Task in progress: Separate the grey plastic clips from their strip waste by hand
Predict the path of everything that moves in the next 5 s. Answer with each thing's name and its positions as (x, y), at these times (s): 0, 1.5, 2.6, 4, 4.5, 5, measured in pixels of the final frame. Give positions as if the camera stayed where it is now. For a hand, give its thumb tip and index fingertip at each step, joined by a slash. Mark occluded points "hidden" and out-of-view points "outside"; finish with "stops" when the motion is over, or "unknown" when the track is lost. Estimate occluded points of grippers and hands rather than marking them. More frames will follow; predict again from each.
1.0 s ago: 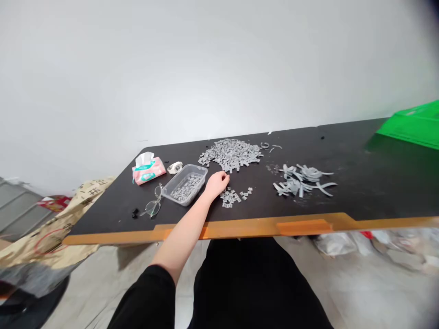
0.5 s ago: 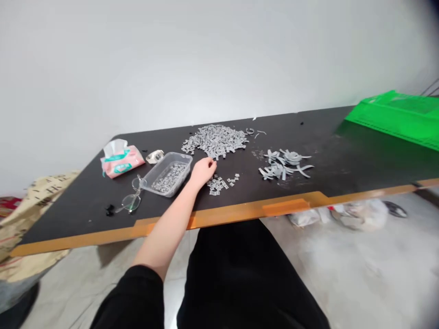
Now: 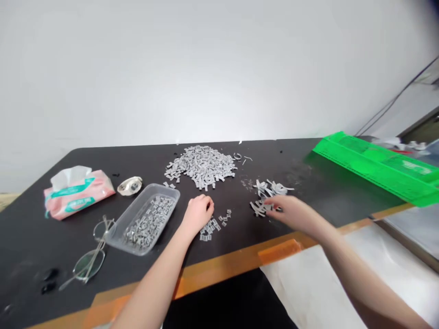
grey fabric strip: hidden (247, 162) (234, 139) (223, 144) (226, 138) (225, 128)
small grey plastic clip: hidden (230, 171) (233, 139) (229, 141) (231, 136) (228, 129)
left hand: (211, 203)/(212, 208) (232, 170)/(234, 172) (228, 145)/(235, 136) (224, 144)/(232, 141) (223, 139)/(229, 136) (227, 123)/(228, 130)
right hand: (263, 213)/(260, 206) (240, 166)/(242, 168) (237, 134)/(235, 132) (230, 137)/(229, 134) (234, 132)/(232, 133) (234, 133)/(236, 134)

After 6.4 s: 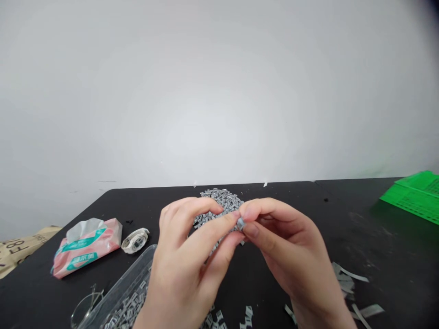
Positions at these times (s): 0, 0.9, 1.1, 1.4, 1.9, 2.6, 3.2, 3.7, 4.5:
grey fabric strip: (240, 224) (230, 218) (226, 216) (218, 231) hidden hidden hidden hidden hidden
small grey plastic clip: (240, 224) (230, 218) (226, 216) (218, 231) hidden hidden hidden hidden hidden
grey fabric strip: hidden hidden hidden hidden (283, 278) (241, 307) outside outside outside
small grey plastic clip: hidden hidden hidden hidden hidden (232, 311) outside outside outside
left hand: (225, 227)/(239, 219) (223, 220)/(228, 233) (219, 214)/(222, 222) (211, 242)/(213, 239) (214, 304)/(214, 309) (229, 317)/(231, 317) outside outside outside
right hand: (241, 225)/(246, 221) (229, 212)/(234, 217) (224, 218)/(223, 211) (219, 228)/(221, 226) (286, 279)/(292, 286) (244, 320)/(240, 318) outside outside outside

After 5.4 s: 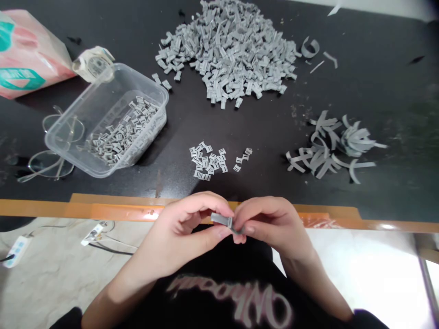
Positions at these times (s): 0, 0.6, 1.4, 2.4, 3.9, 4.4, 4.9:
grey fabric strip: (225, 221) (225, 222) (223, 217) (223, 210) (229, 214) (227, 205) (226, 205)
small grey plastic clip: (230, 222) (235, 224) (231, 214) (230, 210) (225, 205) stops
left hand: (228, 226)/(233, 222) (226, 224)/(238, 223) (224, 213)/(235, 209) (228, 215)/(234, 208) (227, 209)/(228, 207) (218, 198)/(224, 204) (229, 212)/(235, 207)
right hand: (240, 229)/(236, 231) (232, 222)/(240, 217) (240, 206)/(234, 202) (210, 224)/(225, 201) (222, 210)/(230, 205) (226, 212)/(226, 202) (226, 210)/(232, 204)

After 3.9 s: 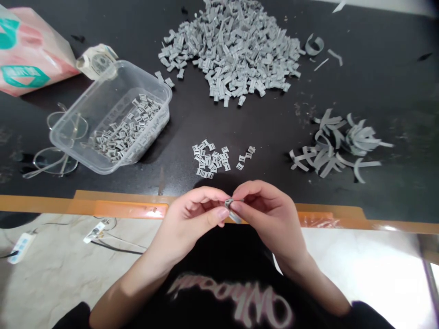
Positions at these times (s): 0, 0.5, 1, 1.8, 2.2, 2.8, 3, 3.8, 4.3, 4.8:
grey fabric strip: (233, 211) (230, 202) (229, 202) (228, 208) (229, 214) (232, 214) (231, 213) (239, 210) (237, 220) (234, 217)
small grey plastic clip: (228, 203) (228, 200) (230, 202) (230, 207) (229, 213) (232, 214) (231, 213) (241, 210) (242, 222) (239, 218)
left hand: (231, 206)/(231, 205) (222, 195)/(228, 201) (233, 209)/(238, 204) (234, 211)/(237, 218) (233, 216)/(227, 227) (235, 218)/(235, 223) (234, 216)/(243, 217) (240, 213)/(248, 207) (242, 221)/(242, 224) (237, 221)/(241, 223)
right hand: (226, 207)/(234, 202) (230, 210)/(230, 200) (229, 208)/(236, 202) (232, 215)/(237, 208) (235, 220)/(239, 212) (238, 217)/(242, 210) (240, 215)/(244, 211) (248, 213)/(253, 208) (243, 223)/(246, 215) (241, 220)/(244, 214)

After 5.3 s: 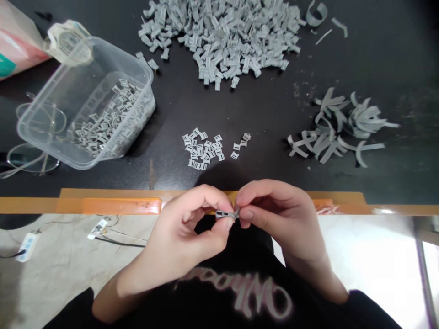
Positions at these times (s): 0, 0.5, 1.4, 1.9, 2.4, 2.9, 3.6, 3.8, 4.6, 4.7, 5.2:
grey fabric strip: (228, 215) (232, 215) (226, 197) (265, 78) hidden hidden hidden hidden hidden hidden hidden
small grey plastic clip: (232, 216) (229, 217) (223, 197) (265, 78) hidden hidden hidden hidden hidden hidden hidden
grey fabric strip: hidden hidden hidden hidden (290, 147) (279, 157) (229, 169) (227, 175) (229, 187) (231, 187) (232, 184)
small grey plastic clip: hidden hidden hidden hidden hidden (217, 162) (222, 171) (221, 175) (226, 187) (228, 187) (225, 184)
left hand: (234, 216)/(235, 220) (242, 221)/(226, 224) (222, 200)/(222, 203) (205, 174)/(205, 165) (202, 157)/(205, 156) (213, 162)/(216, 156) (218, 176)/(230, 160) (218, 179)/(229, 169) (222, 190)/(233, 186) (221, 190)/(234, 186) (222, 189)/(227, 181)
right hand: (234, 215)/(240, 206) (236, 215)/(235, 209) (231, 195)/(234, 189) (273, 111)/(272, 95) (293, 140)/(287, 143) (281, 147)/(282, 144) (232, 171)/(229, 170) (232, 176)/(230, 175) (223, 188)/(233, 182) (229, 187)/(237, 180) (247, 184)/(241, 180)

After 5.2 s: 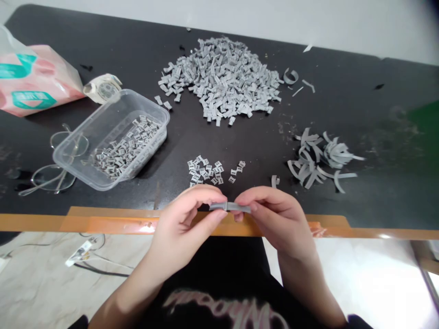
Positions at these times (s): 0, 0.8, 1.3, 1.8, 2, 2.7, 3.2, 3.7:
grey fabric strip: (231, 207) (216, 214) (226, 206) (225, 212) (226, 213) (235, 225) (225, 215) (225, 217)
small grey plastic clip: (226, 207) (225, 215) (229, 206) (230, 211) (227, 213) (231, 225) (221, 212) (225, 217)
left hand: (223, 211)/(227, 204) (220, 217)/(229, 214) (223, 209)/(229, 202) (224, 213)/(230, 209) (224, 212)/(227, 215) (240, 231)/(236, 224) (220, 214)/(225, 215) (217, 217)/(220, 220)
right hand: (243, 208)/(239, 204) (223, 221)/(232, 207) (227, 207)/(227, 197) (232, 208)/(228, 204) (230, 209)/(225, 202) (227, 237)/(229, 223) (235, 230)/(227, 218) (222, 222)/(226, 216)

